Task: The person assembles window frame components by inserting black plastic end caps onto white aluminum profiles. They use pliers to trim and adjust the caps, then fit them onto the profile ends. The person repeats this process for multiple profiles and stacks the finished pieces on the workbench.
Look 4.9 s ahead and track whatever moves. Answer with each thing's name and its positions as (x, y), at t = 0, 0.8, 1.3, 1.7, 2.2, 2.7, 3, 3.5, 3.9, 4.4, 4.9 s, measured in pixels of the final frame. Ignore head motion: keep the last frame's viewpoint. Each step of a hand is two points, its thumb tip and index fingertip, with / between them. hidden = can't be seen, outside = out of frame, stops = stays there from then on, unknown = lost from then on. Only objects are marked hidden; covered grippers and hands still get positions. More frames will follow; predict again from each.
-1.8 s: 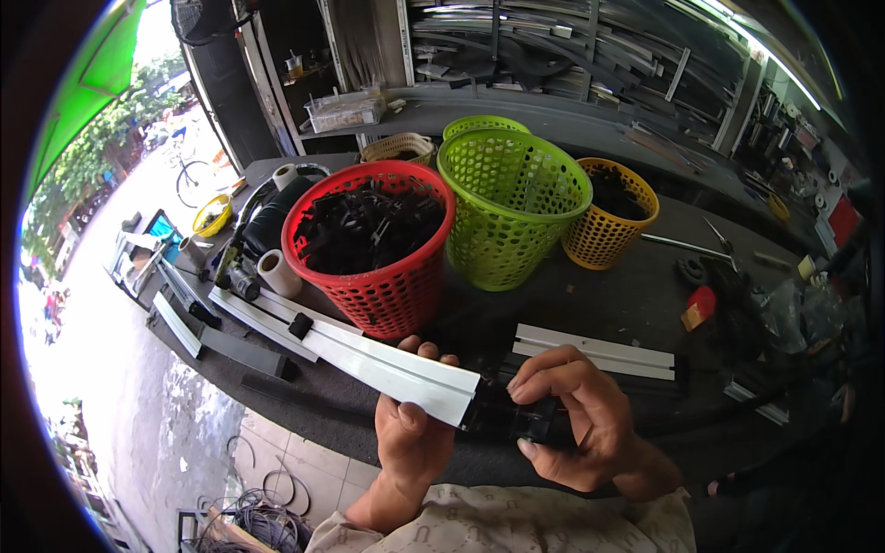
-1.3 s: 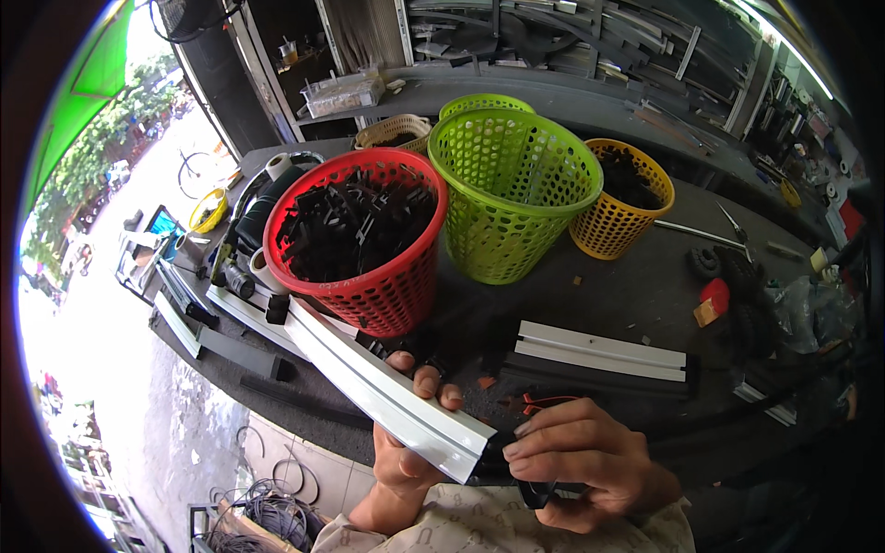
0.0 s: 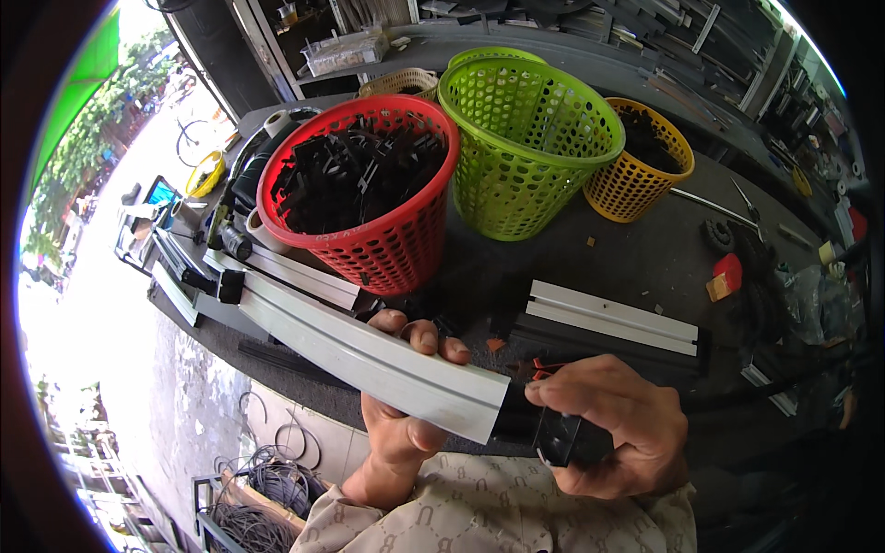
white aluminum profile: (362, 357) (425, 360) (405, 365) stops
black plastic end cap: (556, 433) (545, 366) (518, 356) (463, 336) (461, 338) (479, 347) (481, 344) (485, 345) (493, 367) (505, 368) (506, 364)
orange and black cutting pliers: (543, 368) (543, 368) (543, 368) (543, 368) (552, 367) (550, 363) (529, 393) (515, 414) (505, 427) (515, 410) (513, 402)
left hand: (414, 457)/(391, 311) (459, 372)/(479, 362) (496, 364)/(511, 342) (433, 319)/(474, 333) (436, 316)/(475, 332) (465, 297)/(506, 323) (469, 280)/(508, 324) (491, 287)/(517, 337) (512, 316)/(524, 367) (529, 319)/(531, 370) (530, 315)/(530, 365)
right hand: (549, 452)/(545, 385) (557, 387)/(551, 321) (542, 383)/(544, 347) (548, 396)/(555, 359) (563, 389)/(559, 392) (551, 394)/(553, 378) (544, 424)/(531, 405) (543, 448)/(537, 440) (545, 480)/(520, 477) (578, 482)/(524, 462) (570, 469)/(531, 461)

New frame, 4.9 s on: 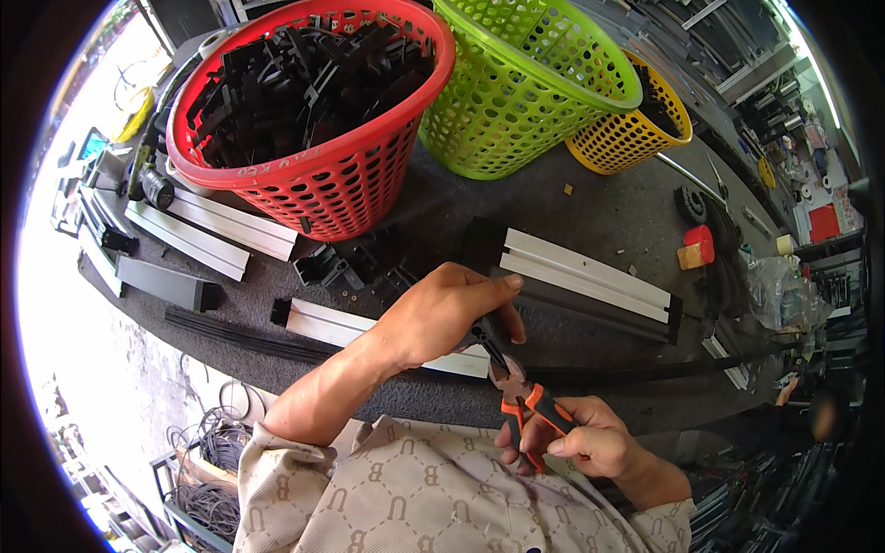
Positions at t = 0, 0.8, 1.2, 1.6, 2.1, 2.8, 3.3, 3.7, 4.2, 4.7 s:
black plastic end cap: (488, 335) (493, 334) (493, 332) (496, 337) (498, 344) (489, 359) (437, 348) (489, 347) (500, 339) (505, 347)
orange and black cutting pliers: (524, 402) (526, 405) (521, 407) (522, 416) (524, 411) (515, 419) (560, 418) (555, 409) (534, 406) (533, 406)
left hand: (522, 277)/(515, 335) (521, 276)/(512, 340) (518, 269)/(502, 333) (527, 315)/(503, 343) (519, 275)/(504, 337) (487, 318)/(501, 341) (432, 313)/(461, 319) (479, 307)/(505, 325) (494, 293)/(516, 314) (504, 307)/(515, 329)
right hand: (562, 453)/(516, 443) (535, 431)/(506, 432) (522, 436)/(503, 442) (514, 441)/(497, 440) (525, 444)/(498, 428) (507, 442)/(491, 448) (525, 449)/(508, 436) (533, 448)/(523, 416) (519, 446)/(506, 425) (527, 437)/(520, 433)

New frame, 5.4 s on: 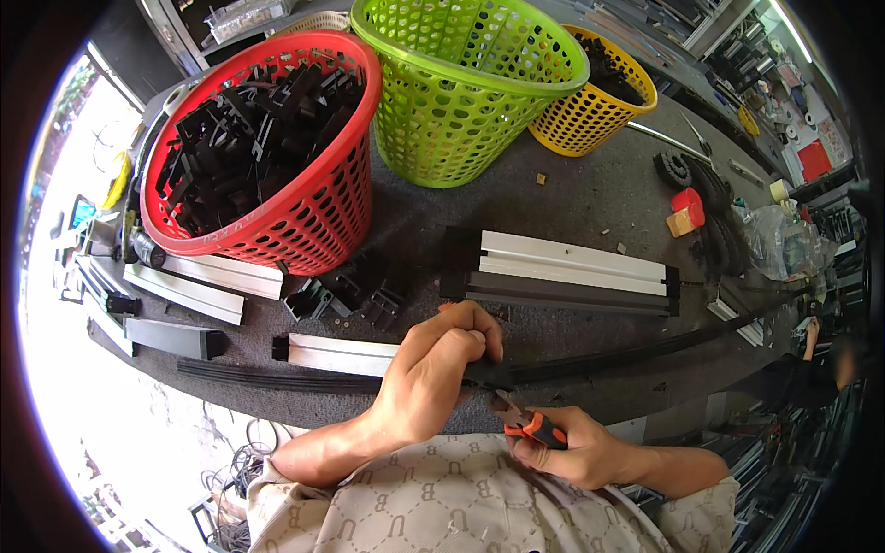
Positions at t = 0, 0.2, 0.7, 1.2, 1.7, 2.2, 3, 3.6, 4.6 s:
black plastic end cap: (487, 375) (483, 369) (485, 356) (492, 368) (503, 382) (491, 379) (499, 363) (493, 368) (503, 353)
orange and black cutting pliers: (527, 424) (525, 415) (532, 410) (526, 411) (527, 426) (513, 423) (529, 406) (525, 407) (532, 401)
left hand: (469, 335)/(489, 355) (463, 325)/(490, 343) (464, 318)/(490, 333) (477, 334)/(494, 347) (491, 343)/(505, 361) (464, 339)/(491, 357) (479, 322)/(501, 339) (478, 328)/(492, 347) (478, 323)/(500, 333)
right hand: (509, 451)/(506, 449) (501, 444)/(497, 437) (518, 438)/(510, 418) (520, 437)/(512, 427) (506, 455)/(507, 453) (486, 446)/(494, 450) (519, 431)/(505, 424) (502, 441)/(501, 440) (518, 432)/(519, 423)

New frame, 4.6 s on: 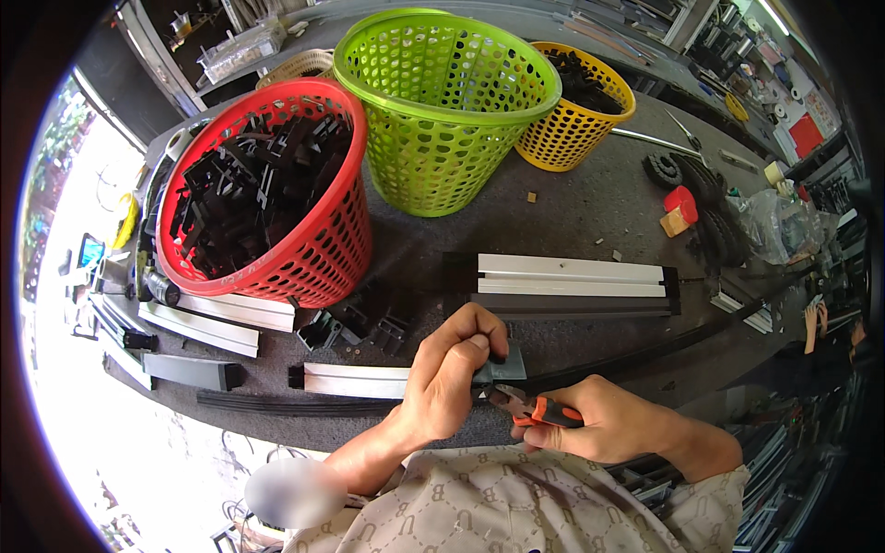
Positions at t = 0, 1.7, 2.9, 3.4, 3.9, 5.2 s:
black plastic end cap: (501, 366) (482, 322) (442, 300) (451, 335) (451, 341) (432, 325)
orange and black cutting pliers: (535, 411) (549, 307) (491, 387) (474, 412) (470, 412) (598, 209)
left hand: (475, 341)/(497, 348) (450, 299)/(478, 278) (409, 280)/(442, 242) (410, 309)/(441, 305) (416, 309)/(444, 317) (403, 311)/(445, 276)
right hand: (522, 440)/(525, 433) (508, 341)/(500, 345) (484, 411)/(461, 405) (486, 434)/(452, 447) (481, 428)/(451, 454) (596, 218)/(613, 207)

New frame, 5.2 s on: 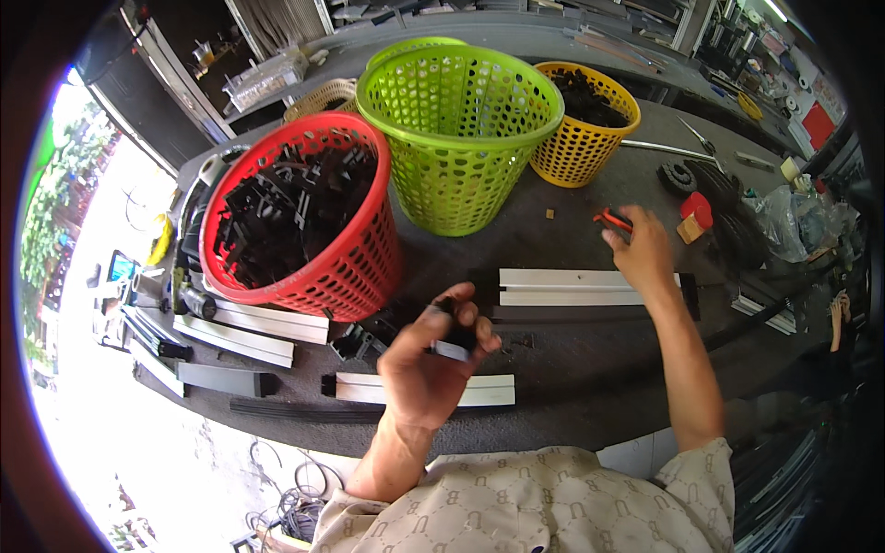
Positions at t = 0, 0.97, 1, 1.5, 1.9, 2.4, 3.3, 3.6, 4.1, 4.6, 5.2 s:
white aluminum profile: (470, 391) (482, 402) (489, 400) (494, 384) (456, 375) (405, 373) (379, 435) hidden hidden hidden hidden
black plastic end cap: (454, 332) (595, 399) (593, 402) (568, 378) (489, 354) (400, 332) (326, 430) (284, 408) (308, 456) (298, 465) (309, 428)
left hand: (427, 319)/(465, 288) (513, 434)/(511, 367) (519, 435)/(516, 363) (534, 421)/(513, 337) (505, 410)/(476, 318) (434, 397)/(417, 299) (308, 468)/(372, 411) (325, 436)/(377, 448) (324, 444)/(380, 461) (315, 445)/(372, 467) (332, 436)/(359, 428)
right hand: (610, 230)/(626, 217) (589, 422)/(592, 360) (594, 425)/(595, 359) (574, 410)/(540, 307) (520, 393)/(465, 297) (442, 397)/(375, 282) (590, 246)/(591, 211) (390, 474)/(339, 438) (304, 438)/(298, 406) (277, 430)/(272, 406) (604, 224)/(617, 199)

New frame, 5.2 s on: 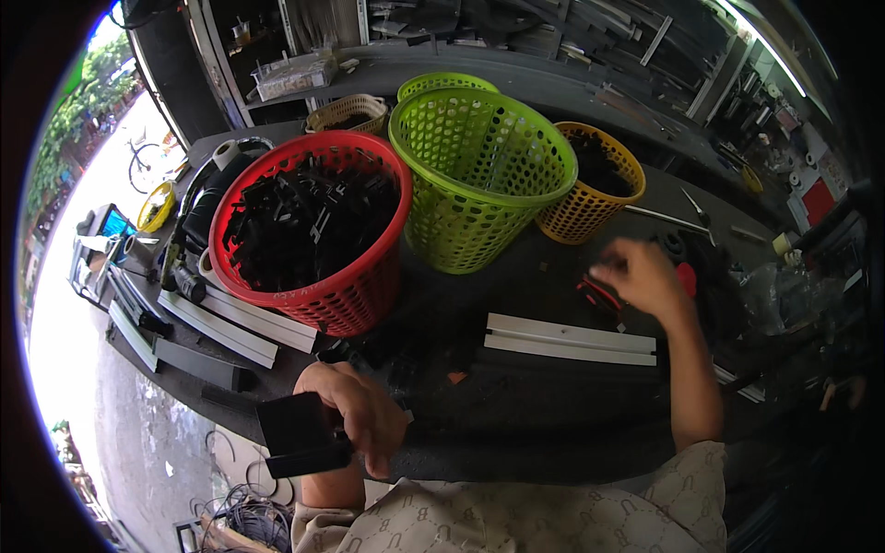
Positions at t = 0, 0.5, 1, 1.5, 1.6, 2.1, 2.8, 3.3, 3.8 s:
white aluminum profile: hidden (352, 446) (350, 445) (371, 419) (369, 415) (378, 408) (386, 404) (390, 400) (400, 391)
black plastic end cap: (301, 434) (368, 390) (381, 379) (397, 380) (406, 373) (414, 366) (423, 355) (427, 351) (431, 350)
orange and black cutting pliers: (597, 292) (651, 236) (533, 403) (431, 392) (759, 121) (450, 351) hidden (633, 231) (505, 357)
left hand: (323, 445)/(350, 441) (314, 444)/(403, 415) (325, 435)/(422, 392) (406, 465)/(436, 404) (409, 454)/(434, 404) (417, 445)/(443, 404) (420, 441)/(446, 406) (425, 438)/(451, 399) (433, 423)/(455, 392)
right hand: (594, 284)/(610, 262) (640, 287)/(639, 263) (514, 357)/(483, 313) (543, 338)/(535, 314) (595, 278)/(615, 233) (548, 277)/(553, 268) (812, 111)/(794, 57) (655, 252)/(675, 223) (701, 220)/(694, 212)

